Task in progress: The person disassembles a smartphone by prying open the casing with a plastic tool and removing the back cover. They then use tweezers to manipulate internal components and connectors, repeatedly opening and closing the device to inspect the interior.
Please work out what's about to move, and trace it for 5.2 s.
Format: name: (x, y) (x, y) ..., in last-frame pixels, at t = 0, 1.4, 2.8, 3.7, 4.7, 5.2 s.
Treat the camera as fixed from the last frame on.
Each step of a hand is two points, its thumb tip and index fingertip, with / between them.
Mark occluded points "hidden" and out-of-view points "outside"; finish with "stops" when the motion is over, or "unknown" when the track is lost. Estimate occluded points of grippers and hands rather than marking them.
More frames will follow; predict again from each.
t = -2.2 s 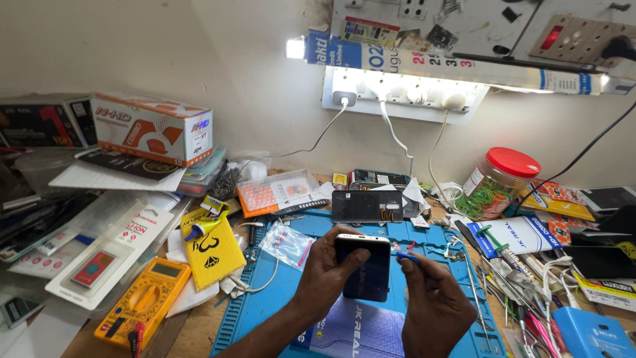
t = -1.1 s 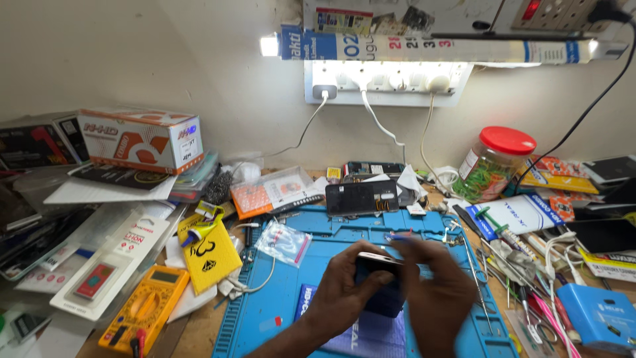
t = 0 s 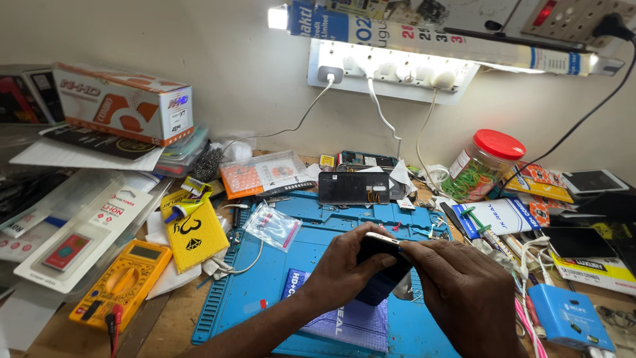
smartphone with cracked black screen: (381, 268) (375, 305) (315, 287) (368, 282) (354, 267) (351, 274)
left hand: (395, 261)/(393, 246) (363, 302)/(373, 287) (320, 282)/(323, 257) (345, 257)/(346, 243) (335, 259)/(329, 217) (333, 267)/(332, 220)
right hand: (414, 263)/(406, 240) (416, 301)/(419, 287) (323, 277)/(318, 262) (408, 307)/(385, 284) (373, 313)/(378, 270) (341, 299)/(348, 234)

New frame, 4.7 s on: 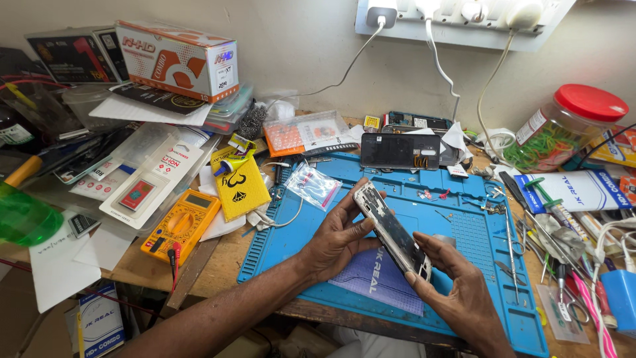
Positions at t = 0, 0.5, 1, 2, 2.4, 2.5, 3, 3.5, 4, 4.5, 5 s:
smartphone with cracked black screen: (392, 233) (388, 239) (380, 232) (376, 250) (374, 249) (374, 248) (373, 246) (380, 243) (385, 226) (393, 224) (400, 220)
left hand: (371, 222)/(367, 180) (369, 230)/(370, 184) (333, 193)/(370, 189) (341, 269)/(351, 208) (340, 269)/(351, 208) (339, 269)/(350, 208) (338, 270)/(348, 206) (345, 261)/(351, 199) (382, 221)/(365, 168) (409, 228)/(384, 164) (418, 224)/(394, 161)
right hand: (409, 279)/(417, 238) (376, 262)/(387, 198) (378, 265)/(395, 201) (385, 283)/(387, 220) (385, 282)/(387, 222) (385, 282)/(387, 222) (385, 278)/(384, 219) (388, 278)/(390, 216) (401, 225)/(399, 200) (412, 214)/(407, 185) (420, 217)/(422, 180)

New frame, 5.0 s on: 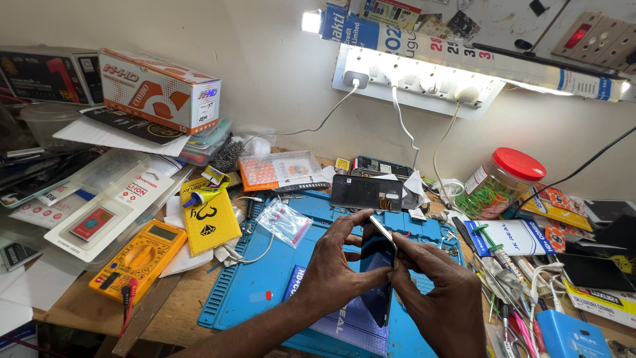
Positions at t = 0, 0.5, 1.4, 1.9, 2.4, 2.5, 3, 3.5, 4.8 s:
smartphone with cracked black screen: (378, 268) (381, 272) (384, 272) (360, 287) (364, 293) (366, 289) (391, 284) (414, 303) (346, 293)
flat blue HD+Combo box: (336, 315) (336, 315) (336, 315) (336, 315) (336, 315) (338, 328) (297, 300) (290, 295) (290, 295)
left hand: (394, 274)/(372, 210) (401, 279)/(376, 213) (387, 287)/(370, 216) (318, 260)/(340, 242) (339, 319)/(344, 247) (348, 319)/(352, 244) (406, 316)/(414, 244) (412, 336)/(435, 268) (293, 260)/(326, 246)
right hand: (396, 267)/(398, 232) (400, 264)/(404, 237) (404, 297)/(413, 244) (369, 327)/(381, 261) (375, 333)/(375, 268) (374, 332)/(375, 267) (411, 316)/(412, 267) (427, 319)/(435, 274) (347, 333)/(369, 274)

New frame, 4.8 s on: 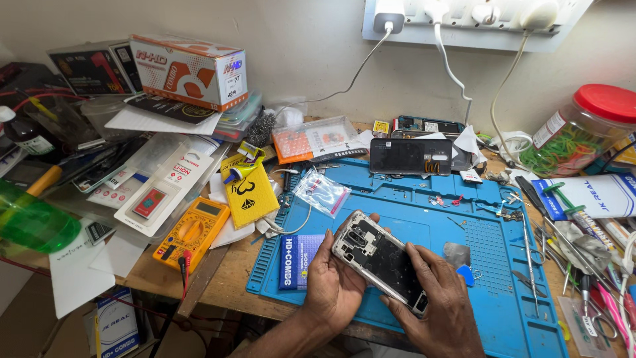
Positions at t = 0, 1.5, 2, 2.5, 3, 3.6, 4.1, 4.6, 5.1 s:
smartphone with cracked black screen: (384, 263) (377, 256) (376, 256) (375, 256) (374, 255) (373, 265) (378, 231) (383, 234) (373, 237)
left hand: (326, 231)/(359, 216) (358, 251)/(356, 216) (360, 250)/(357, 216) (357, 249)/(355, 217) (333, 235)/(355, 214) (342, 227)/(381, 233) (366, 235)/(369, 210) (373, 237)/(370, 213) (395, 252)/(351, 192)
right hand: (387, 302)/(409, 243) (365, 284)/(378, 225) (365, 284)/(377, 226) (367, 282)/(380, 223) (366, 287)/(380, 220) (397, 271)/(394, 253) (400, 280)/(397, 265) (401, 275)/(400, 258) (392, 276)/(395, 252)

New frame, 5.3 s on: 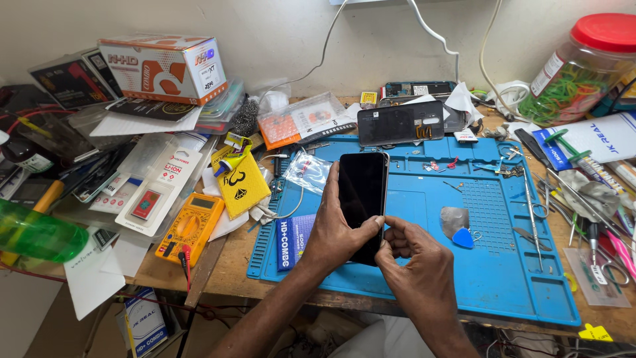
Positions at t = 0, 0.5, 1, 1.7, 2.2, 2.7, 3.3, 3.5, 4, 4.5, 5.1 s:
smartphone with cracked black screen: (363, 207) (357, 217) (356, 223) (355, 230) (359, 227) (348, 235) (357, 237) stops
left hand: (383, 221)/(333, 163) (375, 205)/(356, 166) (373, 196)/(352, 167) (369, 197)/(351, 177) (352, 182)/(339, 174) (352, 225)/(322, 179) (352, 308)/(371, 228) (339, 288)/(374, 224) (338, 283)/(372, 228) (338, 276)/(371, 225) (346, 278)/(372, 222)
right hand: (383, 244)/(385, 218) (384, 245)/(384, 218) (382, 253)/(379, 218) (380, 257)/(382, 210) (385, 268)/(385, 220) (388, 257)/(386, 228) (394, 256)/(393, 229) (393, 258)/(392, 229) (393, 257)/(393, 231) (393, 256)/(389, 241) (384, 239)/(379, 229)

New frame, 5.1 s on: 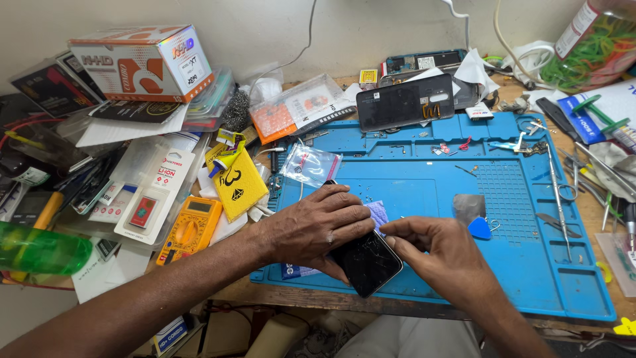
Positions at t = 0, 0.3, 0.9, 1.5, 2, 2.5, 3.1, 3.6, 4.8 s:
smartphone with cracked black screen: (358, 244) (357, 242) (358, 243) (361, 243) (364, 225) (370, 214) (363, 214) (362, 215) (359, 218)
left hand: (349, 286)/(374, 225) (340, 286)/(373, 224) (341, 284)/(375, 224) (342, 287)/(378, 228) (354, 257)/(321, 176) (375, 215)/(352, 182) (374, 220)/(326, 183) (380, 223)/(318, 184) (368, 218)/(344, 192)
right hand: (389, 241)/(384, 228) (387, 240)/(384, 227) (389, 238)/(384, 225) (392, 238)/(386, 229) (400, 248)/(394, 230) (399, 284)/(396, 246) (405, 268)/(416, 227) (410, 261)/(412, 225) (392, 260)/(399, 214)

